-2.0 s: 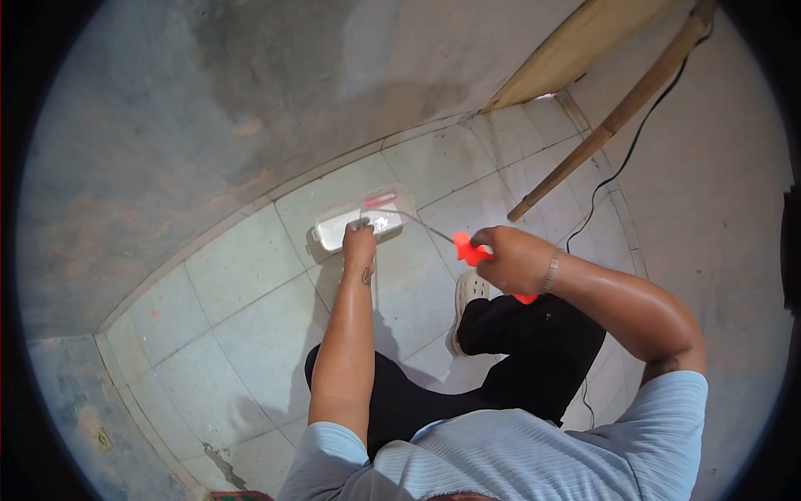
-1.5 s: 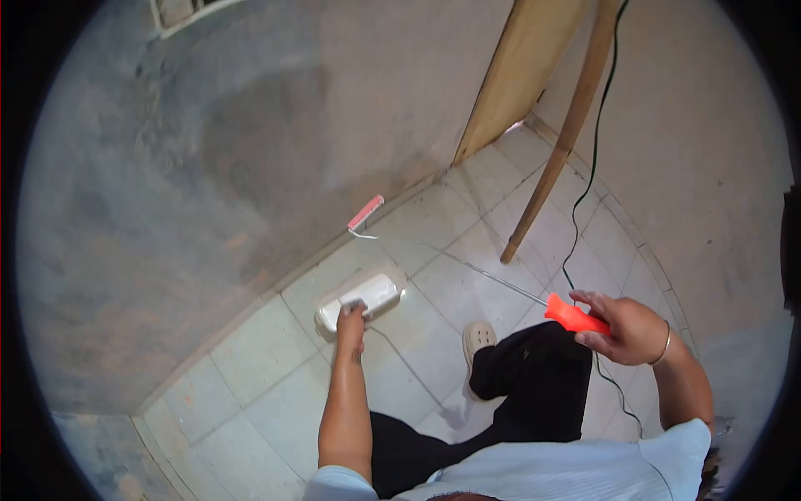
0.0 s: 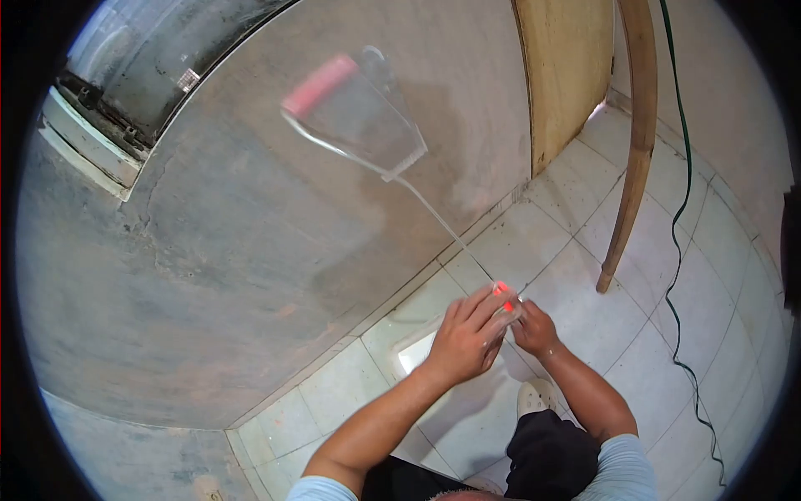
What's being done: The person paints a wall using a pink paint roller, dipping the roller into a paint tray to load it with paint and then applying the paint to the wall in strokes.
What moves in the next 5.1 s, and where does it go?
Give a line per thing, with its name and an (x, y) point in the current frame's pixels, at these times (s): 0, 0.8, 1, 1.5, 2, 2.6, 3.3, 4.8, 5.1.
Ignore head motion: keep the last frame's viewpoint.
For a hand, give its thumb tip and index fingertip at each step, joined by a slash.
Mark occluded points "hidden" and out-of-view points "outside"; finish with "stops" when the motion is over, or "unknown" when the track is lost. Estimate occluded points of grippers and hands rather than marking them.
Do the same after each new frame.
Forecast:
pink paint roller with orange handle: (419, 198) (407, 251) (368, 206) (373, 210) (380, 254) (374, 209) (361, 169) (449, 273) (446, 232)
left hand: (499, 330)/(514, 308) (468, 337)/(477, 325) (455, 308)/(462, 299) (459, 312)/(466, 306) (460, 329)/(465, 323) (453, 308)/(457, 303) (455, 273)/(466, 264) (506, 339)/(507, 336) (503, 308)/(506, 304)
right hand: (514, 322)/(511, 303) (496, 350)/(492, 333) (476, 332)/(473, 308) (482, 338)/(480, 314) (491, 355)/(487, 335) (480, 341)/(479, 318) (493, 315)/(490, 285) (529, 375)/(530, 353) (529, 346)/(529, 322)

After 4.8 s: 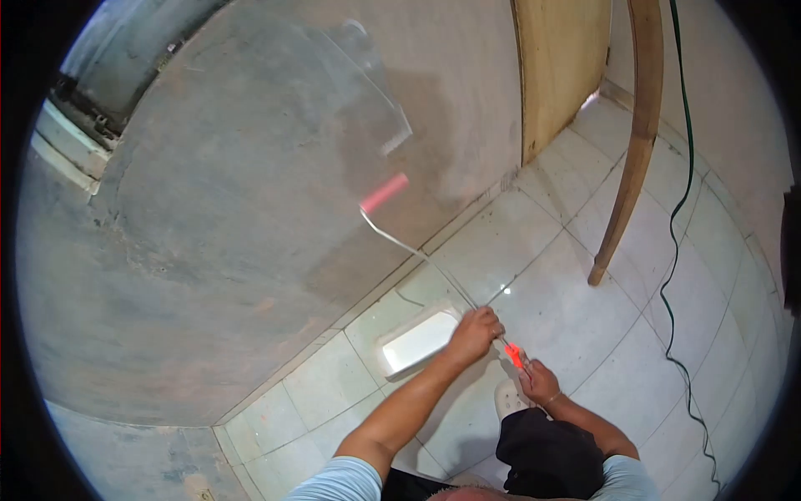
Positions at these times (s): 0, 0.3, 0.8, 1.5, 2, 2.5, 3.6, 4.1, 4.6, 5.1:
pink paint roller with orange handle: (434, 264) (431, 221) (443, 146) (455, 160) (428, 76) (440, 143) (438, 130) (412, 179) (406, 195) (397, 212)
left hand: (495, 334)/(496, 331) (493, 303)/(495, 298) (503, 255)/(505, 252) (510, 255)/(514, 248) (515, 200)/(518, 191) (511, 249)/(512, 242) (517, 246)/(521, 236) (486, 280)/(492, 274) (473, 294)/(473, 288) (460, 301)/(462, 295)
right hand: (519, 371)/(520, 348) (519, 342)/(519, 317) (526, 311)/(531, 280) (540, 311)/(544, 282) (546, 277)/(553, 242) (544, 314)/(549, 275) (557, 315)/(560, 277) (533, 331)/(532, 300) (516, 350)/(517, 318) (499, 350)/(500, 320)

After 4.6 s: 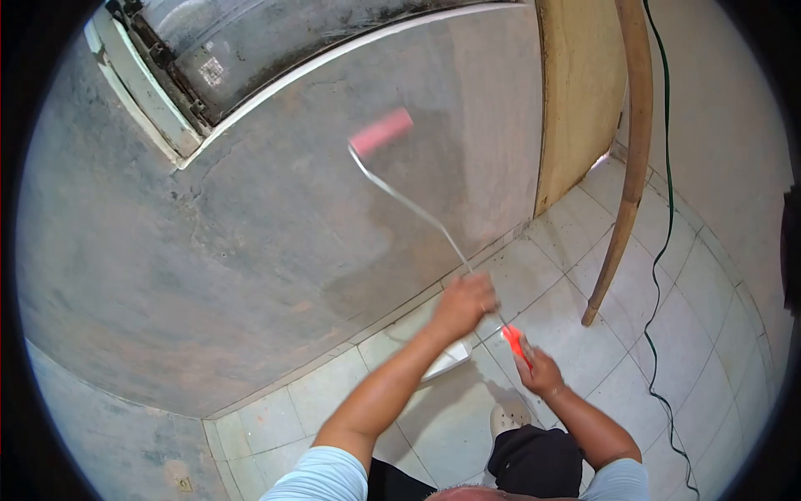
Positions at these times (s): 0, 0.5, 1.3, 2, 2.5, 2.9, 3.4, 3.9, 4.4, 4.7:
pink paint roller with orange handle: (446, 232) (437, 244) (401, 198) (448, 282) (469, 280) (469, 170) (492, 141) (524, 201) (530, 212) (538, 168)
left hand: (490, 312)/(491, 307) (479, 317)/(481, 312) (456, 289)/(459, 284) (489, 336)/(491, 330) (501, 329)/(501, 325) (510, 250)/(514, 245) (527, 234)/(527, 230) (453, 366)/(451, 344) (414, 421)/(410, 405) (406, 421)/(402, 406)
right hand: (518, 363)/(521, 336) (504, 363)/(507, 337) (486, 342)/(490, 312) (514, 378)/(515, 358) (522, 379)/(526, 357) (535, 312)/(540, 284) (548, 301)/(554, 274) (562, 319)/(568, 295) (566, 318)/(574, 295) (563, 295)/(572, 274)

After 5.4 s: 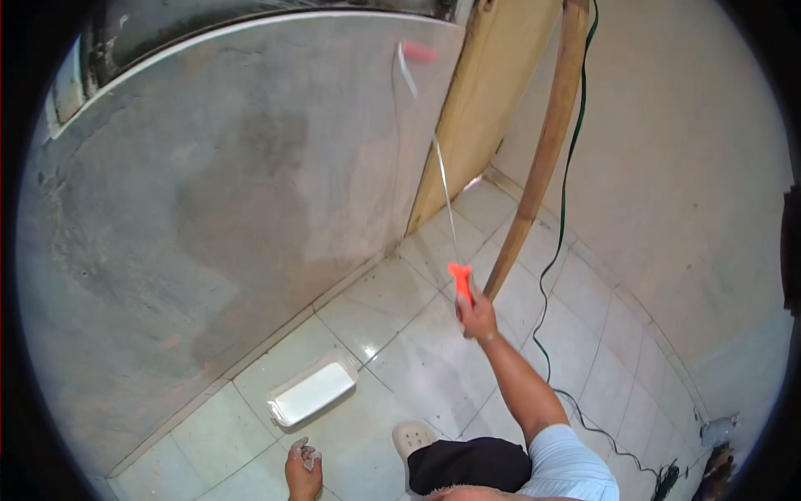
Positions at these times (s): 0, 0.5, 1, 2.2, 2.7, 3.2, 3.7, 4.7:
pink paint roller with orange handle: (441, 163) (428, 284) (385, 389) (359, 419) (362, 428) (373, 434) (467, 309) (422, 230)
clear plastic paint tray: (313, 392) (313, 392) (313, 392) (325, 392) (324, 396) (323, 395) (329, 396) (340, 386)
left hand: (318, 457)/(310, 444) (311, 441)/(301, 432) (275, 423)/(266, 420) (301, 424)/(301, 426) (305, 422)/(303, 426) (301, 423)/(301, 426) (300, 418)/(300, 425) (252, 488)/(238, 481)
right hand: (461, 296)/(462, 283) (504, 389)/(510, 372) (509, 423)/(505, 420) (427, 446)/(433, 446) (436, 458)/(441, 458) (459, 469)/(459, 468) (566, 410)/(548, 416) (459, 307)/(454, 308)

